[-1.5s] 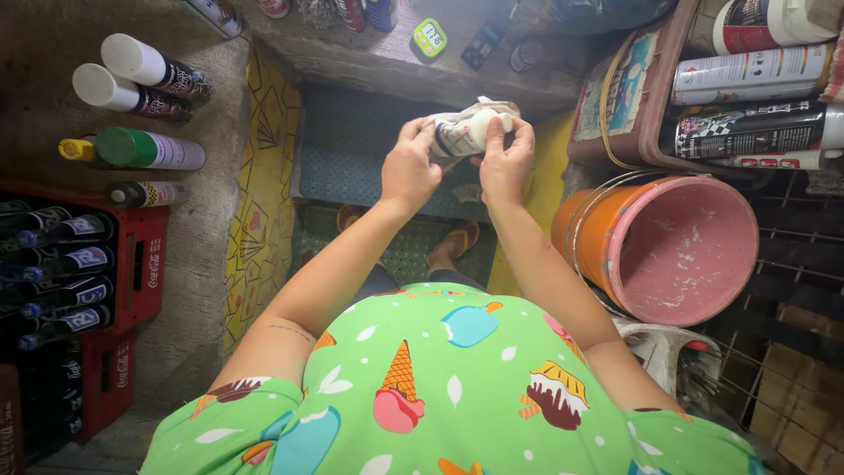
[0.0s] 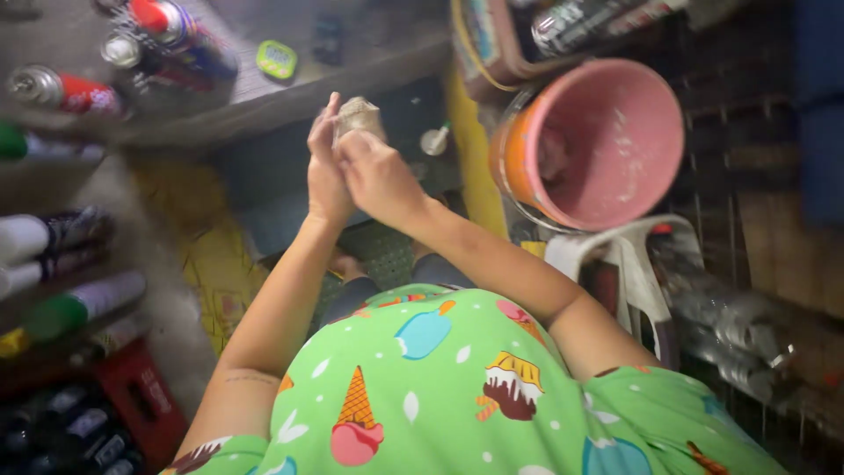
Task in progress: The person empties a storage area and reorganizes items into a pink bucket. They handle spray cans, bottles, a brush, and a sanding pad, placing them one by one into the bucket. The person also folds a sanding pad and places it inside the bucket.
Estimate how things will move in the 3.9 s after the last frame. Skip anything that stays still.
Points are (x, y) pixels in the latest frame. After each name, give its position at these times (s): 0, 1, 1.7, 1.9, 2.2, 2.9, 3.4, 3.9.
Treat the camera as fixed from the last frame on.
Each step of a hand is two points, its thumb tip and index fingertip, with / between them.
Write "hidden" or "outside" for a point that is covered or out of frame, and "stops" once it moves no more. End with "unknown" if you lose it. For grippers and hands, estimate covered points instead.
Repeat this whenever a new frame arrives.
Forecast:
plastic-wrapped white bottle: (357, 125) (384, 129) (463, 135) (508, 145) (474, 148) (429, 139) (413, 147) (347, 167)
short metal tube: hidden hidden (583, 122) (626, 110) (590, 92) (552, 75) (528, 89) (416, 134)
left hand: (358, 140)/(336, 118) (362, 98)/(365, 92) (443, 102)/(450, 105) (502, 105)/(509, 108) (465, 105)/(477, 104) (410, 98)/(423, 102) (392, 109)/(403, 109) (318, 140)/(329, 137)
right hand: (339, 159)/(337, 147) (524, 189)/(510, 170) (588, 113)/(580, 105) (637, 114)/(626, 89) (611, 88)/(600, 68) (543, 79)/(562, 62) (529, 80)/(535, 68) (416, 132)/(415, 122)

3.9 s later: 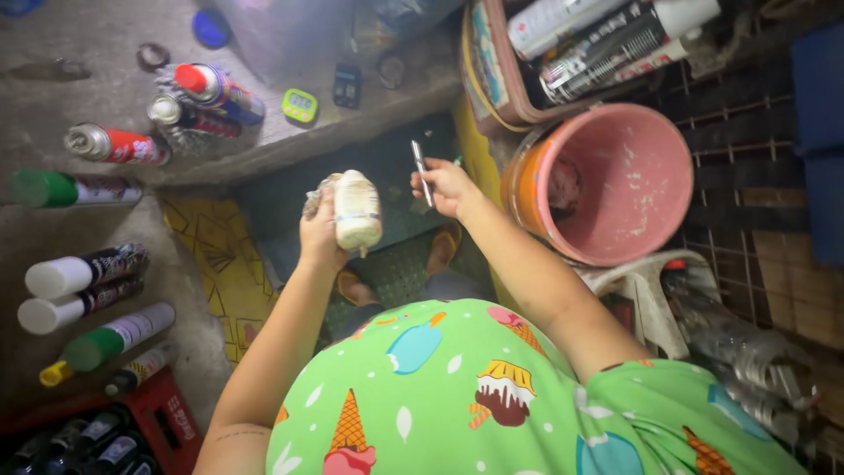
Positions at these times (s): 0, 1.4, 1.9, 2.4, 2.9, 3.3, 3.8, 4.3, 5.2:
plastic-wrapped white bottle: (356, 211) (463, 144) (397, 196) (315, 238) (272, 279) (319, 228) (379, 207) (392, 191) (373, 249)
left hand: (329, 189)/(338, 184) (464, 109)/(471, 106) (363, 180)/(369, 164) (294, 250)/(284, 235) (245, 311)/(273, 283) (331, 234)/(329, 210) (390, 203)/(379, 185) (407, 189)/(393, 164) (380, 271)/(357, 243)
right hand: (422, 172)/(420, 163) (701, 244)/(702, 227) (406, 214)/(404, 181) (308, 270)/(303, 232) (285, 317)/(285, 256) (351, 271)/(345, 212) (617, 182)/(596, 176) (603, 189)/(591, 183) (380, 248)/(365, 207)

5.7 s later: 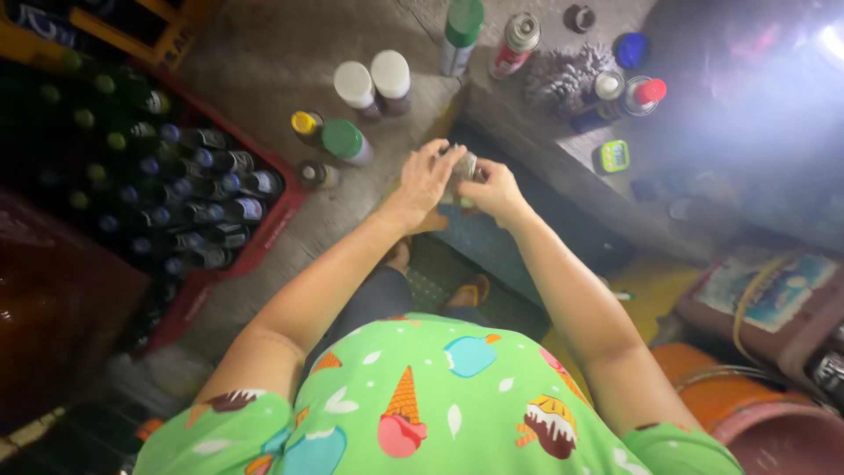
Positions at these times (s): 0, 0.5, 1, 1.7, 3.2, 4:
plastic-wrapped white bottle: (460, 175) (427, 110) (396, 47) stops
black spray can with white cap: (392, 80) (392, 80) (369, 73) (648, 312) (703, 449) (702, 470)
black spray can with white cap: (356, 88) (356, 88) (335, 74) (387, 81) (731, 437) (721, 427)
left hand: (444, 221)/(462, 149) (277, 143)/(267, 87) (339, 119)/(329, 54) (370, 100)/(373, 43) (692, 424)/(743, 423) (693, 407)/(732, 399)
right hand: (460, 188)/(456, 171) (392, 62)/(381, 39) (377, 101)/(359, 50) (630, 326)/(691, 340) (674, 428)/(714, 421) (628, 370)/(639, 368)

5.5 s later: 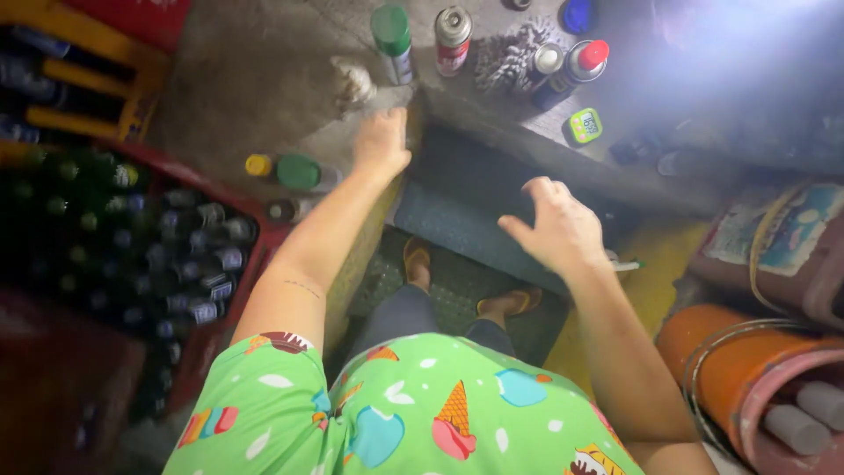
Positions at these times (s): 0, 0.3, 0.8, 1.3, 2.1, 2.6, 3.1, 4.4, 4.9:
black and multicolored spray can with white cap: outside outside outside outside outside outside (781, 402) (789, 419) (789, 419)
small black sanding pad: hidden (334, 144) (360, 128) stops
left hand: (403, 155)/(398, 124) (322, 136)/(318, 130) (489, 133)/(475, 121) (733, 287)/(735, 264) outside (803, 358)/outside (780, 350)/(828, 326) outside (836, 326)/(839, 310)
right hand: (503, 223)/(529, 190) (551, 260)/(575, 242) outside outside outside outside (736, 405)/(752, 381) unknown

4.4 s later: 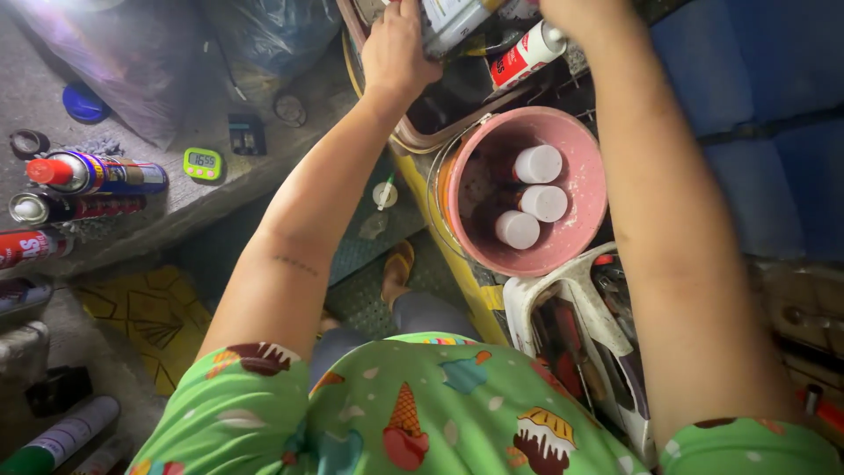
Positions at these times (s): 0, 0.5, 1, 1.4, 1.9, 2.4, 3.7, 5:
white spray can with gold cap: (464, 18) (443, 161) (547, 227) (515, 256) (483, 284) (459, 305) stops
left hand: (436, 71)/outside (414, 200)/(430, 167) (426, 194)/(437, 158) (410, 198)/(412, 173) (393, 197)/(387, 170) (323, 183)/(314, 162) (256, 71)/(253, 57) (442, 225)/(482, 206)

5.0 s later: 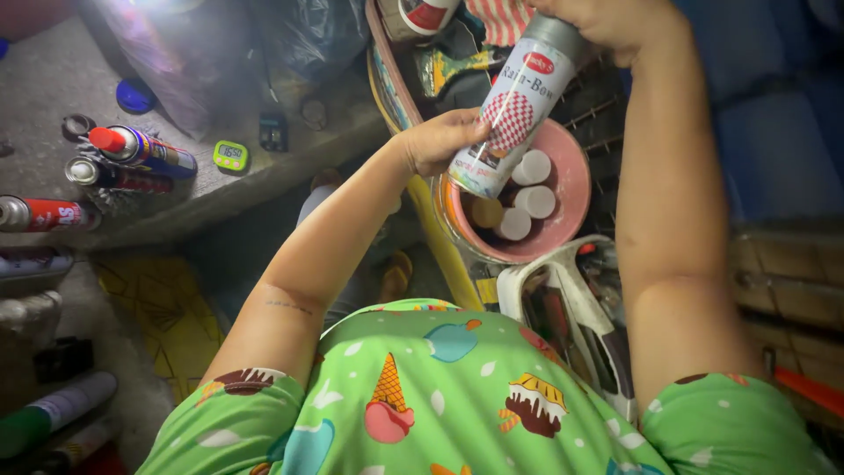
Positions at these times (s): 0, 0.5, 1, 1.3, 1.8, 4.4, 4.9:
white spray can with grey cap: (518, 106) (520, 121) (504, 149) (476, 180) hidden (486, 138) (486, 138)
white spray can with pink cap: hidden hidden hidden hidden hidden (529, 35) (536, 82)
left hand: (485, 126)/(517, 125) (497, 116)/(531, 137) (480, 141)/(490, 81) (457, 140)/(464, 111) (458, 150)/(464, 127) (483, 122)/(467, 37) (468, 104)/(466, 46)
right hand: (537, 3)/(538, 17) (527, 24)/(535, 35) (507, 163)/(516, 121) (464, 198)/(475, 157) (460, 214)/(460, 159) (541, 35)/outside (546, 97)/(555, 49)

